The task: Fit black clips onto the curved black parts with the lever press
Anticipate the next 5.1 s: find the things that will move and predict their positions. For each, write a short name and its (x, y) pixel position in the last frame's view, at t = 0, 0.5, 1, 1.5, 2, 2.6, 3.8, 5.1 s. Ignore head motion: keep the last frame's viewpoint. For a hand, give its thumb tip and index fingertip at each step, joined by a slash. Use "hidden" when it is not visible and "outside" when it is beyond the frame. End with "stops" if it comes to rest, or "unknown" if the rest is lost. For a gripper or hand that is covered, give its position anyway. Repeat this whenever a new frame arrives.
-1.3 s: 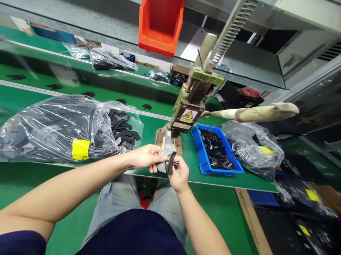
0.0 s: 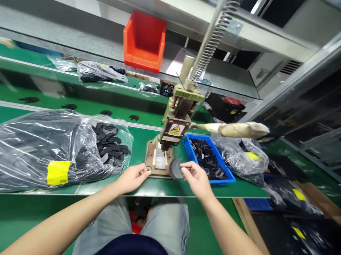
press lever with taped handle: (233, 130) (233, 130) (233, 130) (233, 130) (233, 130) (233, 130) (215, 151) (199, 158)
small black clip: hidden hidden hidden hidden (189, 165) (165, 190) (160, 153) hidden
left hand: (151, 172)/(145, 177) (149, 181)/(143, 185) (148, 180)/(142, 186) (146, 180)/(140, 187) (150, 180)/(153, 176) (161, 192)/(164, 186) (159, 154)/(160, 155) (117, 142)/(121, 137)
right hand: (183, 169)/(180, 168) (202, 119)/(202, 118) (201, 144)/(203, 141) (194, 149)/(196, 146) (194, 170)/(191, 165) (171, 193)/(168, 187) (208, 154)/(212, 166) (193, 173)/(194, 175)

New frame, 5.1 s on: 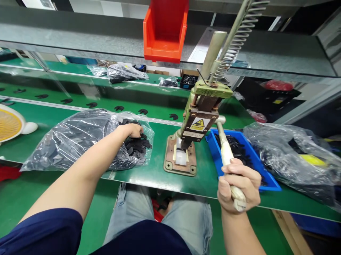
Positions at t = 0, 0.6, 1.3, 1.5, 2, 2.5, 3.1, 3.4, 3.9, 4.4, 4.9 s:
press lever with taped handle: (228, 159) (228, 159) (229, 159) (228, 159) (228, 156) (227, 156) (228, 158) (228, 157) (227, 156) (291, 124) (291, 124)
curved black part: hidden (151, 128) (179, 146) (179, 147) (181, 149) (181, 149) (181, 149) (181, 149) (181, 149) (178, 154) (184, 177)
curved black part: hidden hidden hidden hidden hidden hidden (174, 144) (175, 144) (175, 145) (172, 153) (174, 173)
left hand: (140, 138)/(143, 134) (153, 133)/(149, 135) (182, 150)/(178, 150) (183, 150)/(180, 149) (171, 146)/(171, 147) (147, 140)/(145, 136) (178, 147)/(173, 147) (179, 149)/(174, 148) (179, 150)/(176, 149) (178, 152)/(170, 152) (185, 173)/(176, 172)
right hand: (221, 176)/(221, 179) (221, 177)/(222, 181) (221, 179)/(224, 184) (223, 180)/(223, 184) (222, 176)/(223, 181) (221, 176)/(223, 181) (222, 178)/(222, 182) (222, 178)/(223, 182) (221, 178)/(222, 183) (230, 145)/(255, 132) (178, 172)/(179, 174)

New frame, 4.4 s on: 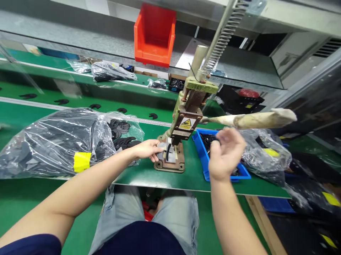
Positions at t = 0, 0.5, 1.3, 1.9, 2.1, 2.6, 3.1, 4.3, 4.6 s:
curved black part: (168, 152) (174, 171) (171, 173) (171, 172) (175, 176) hidden hidden hidden hidden
curved black part: (163, 150) (165, 168) (165, 176) (168, 176) (171, 178) hidden hidden hidden hidden
small black clip: hidden hidden hidden hidden hidden hidden hidden (191, 183) (179, 188)
left hand: (168, 149)/(161, 150) (175, 167)/(167, 167) (172, 167)/(159, 170) (174, 169)/(168, 171) (170, 169)/(164, 173) (159, 180)/(154, 183) (158, 180)/(154, 183) (169, 188)/(169, 185) (173, 194)/(176, 187)
right hand: (212, 140)/(230, 129) (168, 168)/(169, 170) (170, 178)/(167, 175) (180, 176)/(175, 171) (184, 174)/(179, 172) (213, 124)/(216, 123) unknown

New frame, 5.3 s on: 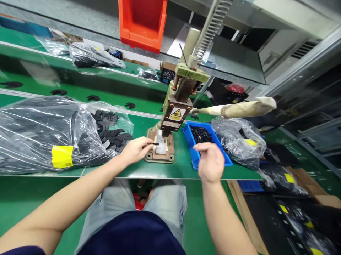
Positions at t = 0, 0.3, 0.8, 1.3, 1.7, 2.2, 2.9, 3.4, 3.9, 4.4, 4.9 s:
press lever with taped handle: (237, 110) (236, 111) (197, 138) stops
small black clip: (155, 144) (160, 139) hidden hidden hidden hidden hidden hidden hidden hidden hidden
curved black part: hidden hidden hidden hidden (130, 124) (158, 136) (161, 138) stops
curved black part: hidden hidden hidden hidden hidden hidden hidden (132, 137) (139, 131) (153, 133) (156, 135)
left hand: (153, 146)/(154, 145) (155, 141)/(159, 141) (156, 142)/(160, 142) (121, 132)/(117, 127) (133, 126)/(128, 128) (163, 137)/(159, 138) (152, 138)/(153, 138) (130, 138)/(129, 133) (143, 128)/(140, 131) (157, 138)/(152, 134) (158, 137)/(153, 136)
right hand: (211, 147)/(200, 148) (300, 111)/(247, 96) (194, 158)/(198, 167) (193, 158)/(196, 165) stops

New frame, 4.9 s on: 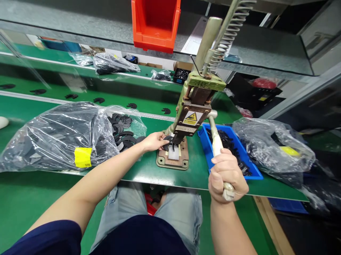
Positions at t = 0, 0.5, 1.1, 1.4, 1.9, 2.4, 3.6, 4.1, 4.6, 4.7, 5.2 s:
press lever with taped handle: (218, 149) (217, 148) (281, 117) stops
curved black part: (174, 145) (174, 145) (170, 156) (175, 169) (171, 167) (171, 167) hidden hidden hidden hidden hidden
curved black part: (168, 140) (166, 141) (163, 152) (165, 167) (164, 166) (168, 173) hidden hidden hidden hidden hidden
left hand: (170, 142)/(165, 141) (172, 144)/(166, 142) (169, 153)/(160, 152) (174, 167)/(165, 164) (171, 161)/(164, 159) (175, 166)/(165, 164) (162, 180)/(158, 182) (162, 181)/(157, 182) (162, 181)/(157, 182) (162, 181)/(157, 182) (177, 187)/(178, 180)
right hand: (213, 170)/(215, 180) (214, 170)/(215, 180) (182, 160)/(184, 150) (171, 167)/(171, 167) (173, 171)/(170, 168) (175, 176)/(172, 171) unknown

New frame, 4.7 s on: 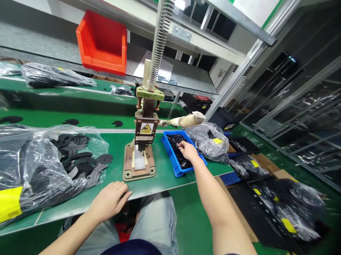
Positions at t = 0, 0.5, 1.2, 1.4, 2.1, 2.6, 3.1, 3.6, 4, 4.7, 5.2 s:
press lever with taped handle: (184, 121) (184, 121) (184, 121) (184, 121) (183, 121) (168, 146) stops
small black clip: hidden (159, 178) (146, 187) (144, 190) (138, 152) hidden hidden hidden hidden hidden hidden
curved black part: hidden hidden hidden hidden hidden hidden (106, 155) (116, 149) (127, 148) (134, 150) (135, 150)
left hand: (130, 193)/(124, 196) (141, 190)/(142, 184) (146, 191)/(146, 189) (144, 192)/(141, 188) (136, 154)/(138, 155) (132, 153)/(134, 153) (106, 158)/(106, 154) (112, 151)/(117, 149) (131, 151)/(126, 153) (140, 153)/(136, 153) (140, 152)/(135, 152)
right hand: (177, 147)/(179, 145) (165, 179)/(167, 174) (154, 188)/(154, 182) (152, 187)/(148, 183) (177, 118)/(180, 125) (165, 168)/(167, 172) (166, 168)/(167, 173) stops

